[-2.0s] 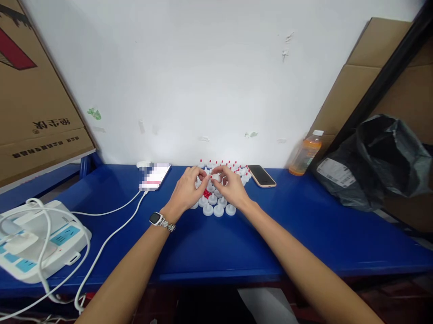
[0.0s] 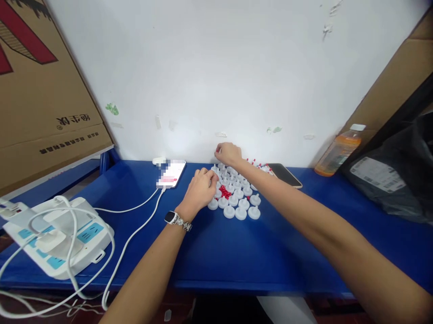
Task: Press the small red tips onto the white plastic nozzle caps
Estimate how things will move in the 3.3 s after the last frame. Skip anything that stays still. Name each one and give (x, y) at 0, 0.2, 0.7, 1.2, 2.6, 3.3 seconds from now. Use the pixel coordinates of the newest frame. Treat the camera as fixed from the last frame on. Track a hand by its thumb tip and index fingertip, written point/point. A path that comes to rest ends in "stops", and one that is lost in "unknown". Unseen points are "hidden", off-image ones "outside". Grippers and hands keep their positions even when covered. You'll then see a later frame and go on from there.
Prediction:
white nozzle cap with red tip: (219, 157) (228, 162) (236, 181) (250, 176) hidden hidden
white nozzle cap with red tip: hidden hidden hidden hidden (233, 155) (240, 177)
left hand: (216, 176)/(217, 183) (222, 172)/(221, 175) (232, 176)/(229, 184) (226, 183)/(224, 185) (218, 180)/(214, 182) (237, 174)/(234, 184)
right hand: (218, 154)/(218, 153) (227, 160)/(224, 159) (237, 184)/(232, 177) (243, 175)/(243, 173) (232, 152)/(231, 153) (239, 181)/(234, 175)

